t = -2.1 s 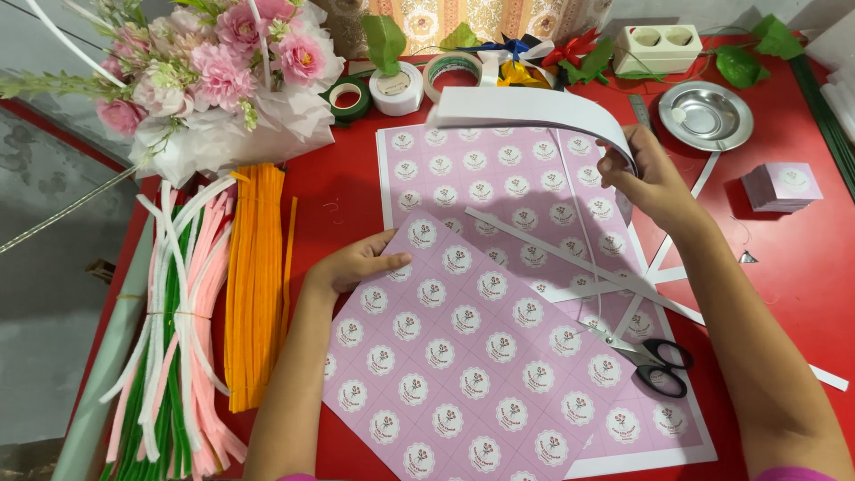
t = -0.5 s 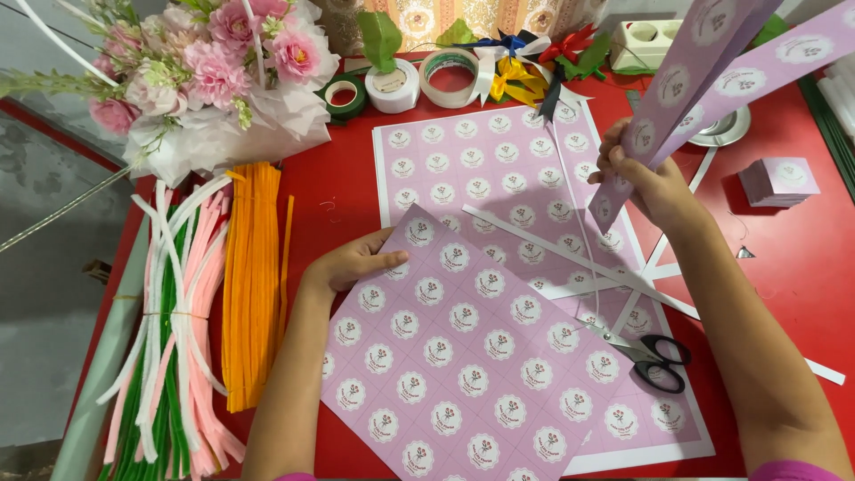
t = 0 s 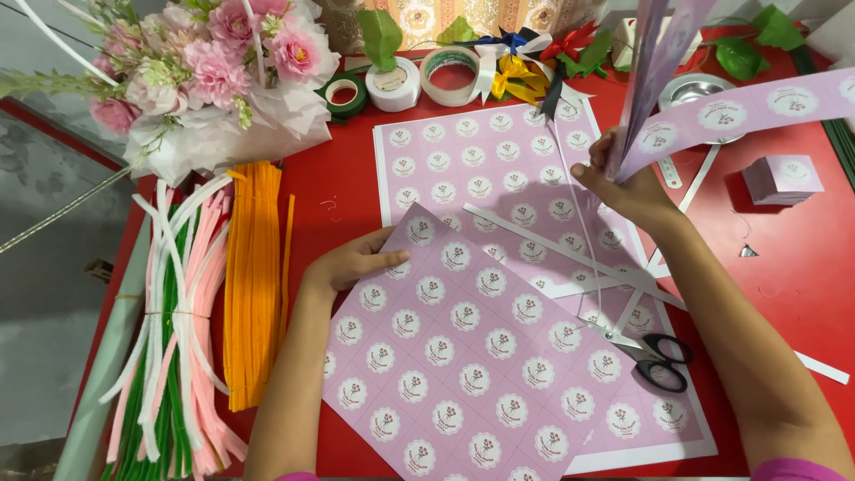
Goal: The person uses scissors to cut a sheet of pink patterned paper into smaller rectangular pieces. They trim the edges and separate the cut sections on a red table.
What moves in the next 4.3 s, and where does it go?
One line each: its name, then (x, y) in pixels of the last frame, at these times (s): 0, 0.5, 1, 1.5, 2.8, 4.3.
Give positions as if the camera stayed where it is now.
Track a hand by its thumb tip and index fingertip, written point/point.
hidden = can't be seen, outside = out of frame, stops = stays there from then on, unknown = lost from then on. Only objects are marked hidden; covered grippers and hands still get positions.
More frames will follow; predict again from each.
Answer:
bunch of pink patterned paper strips: (661, 100) (575, 149) (522, 167) (521, 174) (534, 192) (561, 162)
right hand: (576, 167)/(602, 157) (556, 190)/(579, 172) (571, 218)/(570, 163) (580, 227)/(580, 175) (575, 222)/(613, 219) (596, 210)/(618, 210)

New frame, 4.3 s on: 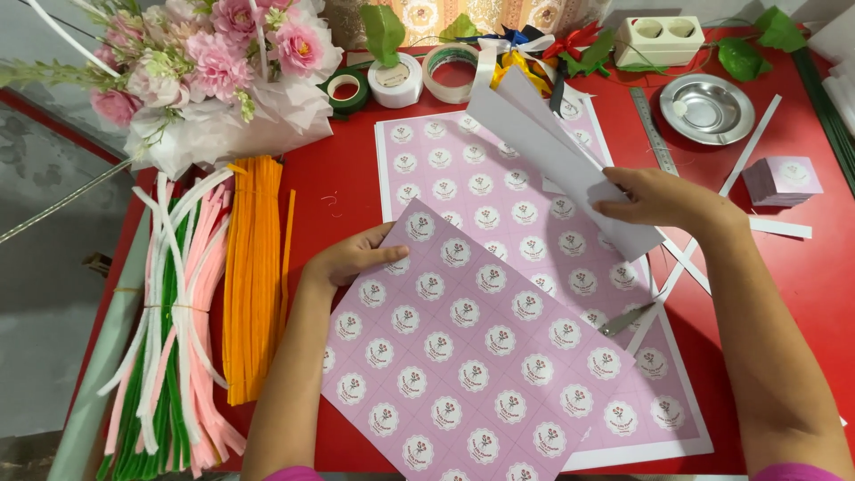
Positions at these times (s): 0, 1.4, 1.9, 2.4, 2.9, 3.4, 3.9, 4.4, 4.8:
bunch of pink patterned paper strips: (564, 160) (536, 183) (530, 193) (525, 184) (524, 185) (522, 189) (527, 200) stops
right hand: (598, 209)/(620, 209) (576, 234)/(568, 175) (500, 210)/(497, 144) (445, 186)/(432, 133) (440, 185)/(428, 147) (433, 182)/(421, 157) (461, 199)/(446, 139) (492, 211)/(490, 145) (521, 219)/(510, 158)

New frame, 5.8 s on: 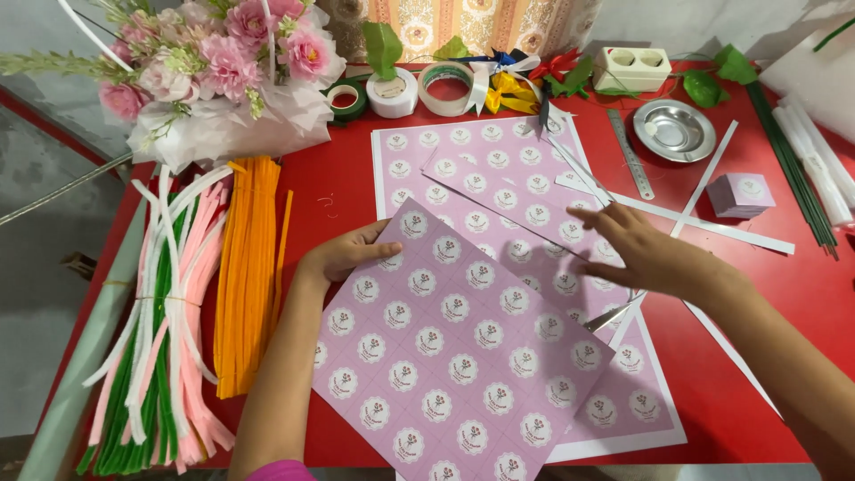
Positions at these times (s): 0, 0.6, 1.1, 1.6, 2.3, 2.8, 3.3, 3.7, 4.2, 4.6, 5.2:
trimmed pink patterned sheet: (454, 342) (452, 352) (453, 352) (452, 349) (454, 369) (456, 370) (459, 358) (453, 358) (454, 359) (456, 357) (465, 338)
black-handled scissors: (605, 318) (605, 318) (605, 318) (605, 318) (605, 318) (591, 325) (591, 318) (612, 331) (630, 334) (692, 335) (678, 348)
left hand: (398, 247)/(415, 227) (399, 249)/(415, 226) (400, 247)/(413, 226) (399, 247)/(414, 230) (380, 269)/(384, 268) (380, 270)/(379, 269) (394, 259)/(389, 253) (391, 255)/(410, 230) (394, 254)/(409, 233) (395, 254)/(410, 229) (387, 233)/(397, 214)
right hand: (582, 274)/(567, 214) (732, 390)/(736, 338) (712, 339)/(705, 302) (638, 295)/(625, 266) (612, 383)/(578, 350) (602, 403)/(550, 361) (618, 395)/(632, 403) (654, 381)/(644, 381) (665, 368)/(650, 330) (711, 375)/(700, 331) (683, 388)/(649, 334)

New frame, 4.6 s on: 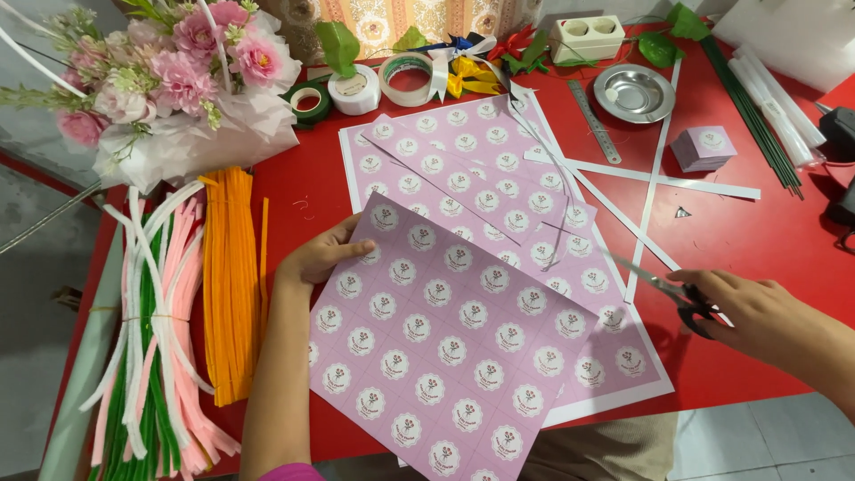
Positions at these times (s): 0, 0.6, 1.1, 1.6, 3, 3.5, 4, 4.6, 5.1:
trimmed pink patterned sheet: (442, 338) (449, 319) (443, 314) (443, 314) (472, 290) (475, 269) (477, 260) (483, 238) (477, 223)
black-handled scissors: (665, 287) (643, 295) (471, 226) (486, 226) (528, 171) (544, 156) (548, 154) (566, 142) (568, 139)
left hand: (370, 245)/(383, 219) (360, 226)/(369, 206) (366, 226)/(373, 209) (363, 225)/(372, 217) (366, 236)/(371, 238) (364, 236)/(382, 229) (363, 236)/(383, 222) (338, 206)/(373, 210) (361, 229)/(372, 214)
right hand: (688, 323)/(674, 282) (658, 338)/(623, 291) (499, 268)/(483, 243) (511, 268)/(494, 250) (538, 215)/(525, 203) (549, 200)/(538, 185) (551, 195)/(542, 181) (564, 181)/(554, 163) (564, 172)/(558, 155)

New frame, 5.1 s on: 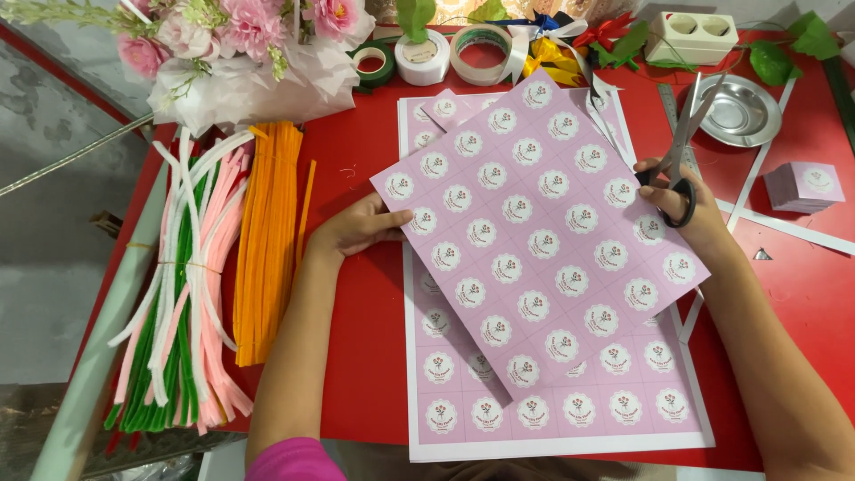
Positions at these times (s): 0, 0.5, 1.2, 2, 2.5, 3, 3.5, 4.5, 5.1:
trimmed pink patterned sheet: (534, 230) (515, 235) (528, 190) (527, 179) (528, 180) (526, 180) (526, 180) (509, 207) (500, 230)
black-handled scissors: (671, 160) (627, 184) (654, 171) (658, 167) (657, 166) (655, 166) (656, 165) (647, 215) (688, 166)
left hand: (410, 215)/(422, 199) (398, 189)/(409, 176) (412, 223)/(429, 189) (412, 254)/(426, 173) (411, 254)/(425, 174) (412, 251)/(424, 173) (411, 250)/(424, 172) (405, 216)/(421, 184) (370, 171)/(408, 171)
right hand: (644, 191)/(639, 171) (608, 218)/(624, 212) (623, 198)/(633, 177) (625, 192)/(641, 183) (625, 193)/(644, 189) (625, 192)/(639, 187) (624, 192)/(636, 184) (612, 211)/(616, 217) (672, 197)/(669, 203)

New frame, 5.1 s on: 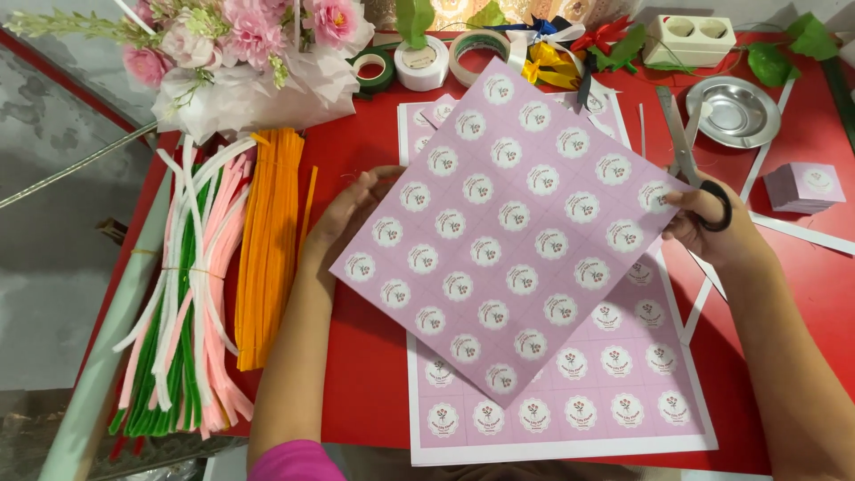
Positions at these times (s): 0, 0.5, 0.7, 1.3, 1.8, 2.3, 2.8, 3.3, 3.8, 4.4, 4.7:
trimmed pink patterned sheet: (500, 232) (483, 194) (486, 188) (473, 173) (466, 189) (466, 194) (471, 191) (466, 192) stops
black-handled scissors: (687, 167) (655, 175) (664, 173) (740, 218) (638, 259) (636, 260) (636, 257) (632, 255) (629, 255) stops
left hand: (369, 176)/(407, 175) (371, 184)/(385, 172) (392, 208)/(404, 186) (381, 217)/(380, 189) (382, 227)/(378, 188) (368, 235)/(369, 192) stops
right hand: (670, 198)/(668, 204) (636, 204)/(629, 193) (637, 210)/(634, 196) (721, 263)/(692, 211) (673, 301)/(613, 285) (667, 305)/(610, 280) (664, 303)/(612, 280) (658, 303)/(611, 282) (649, 306)/(611, 284) (641, 308)/(607, 286) (640, 309)/(607, 287)

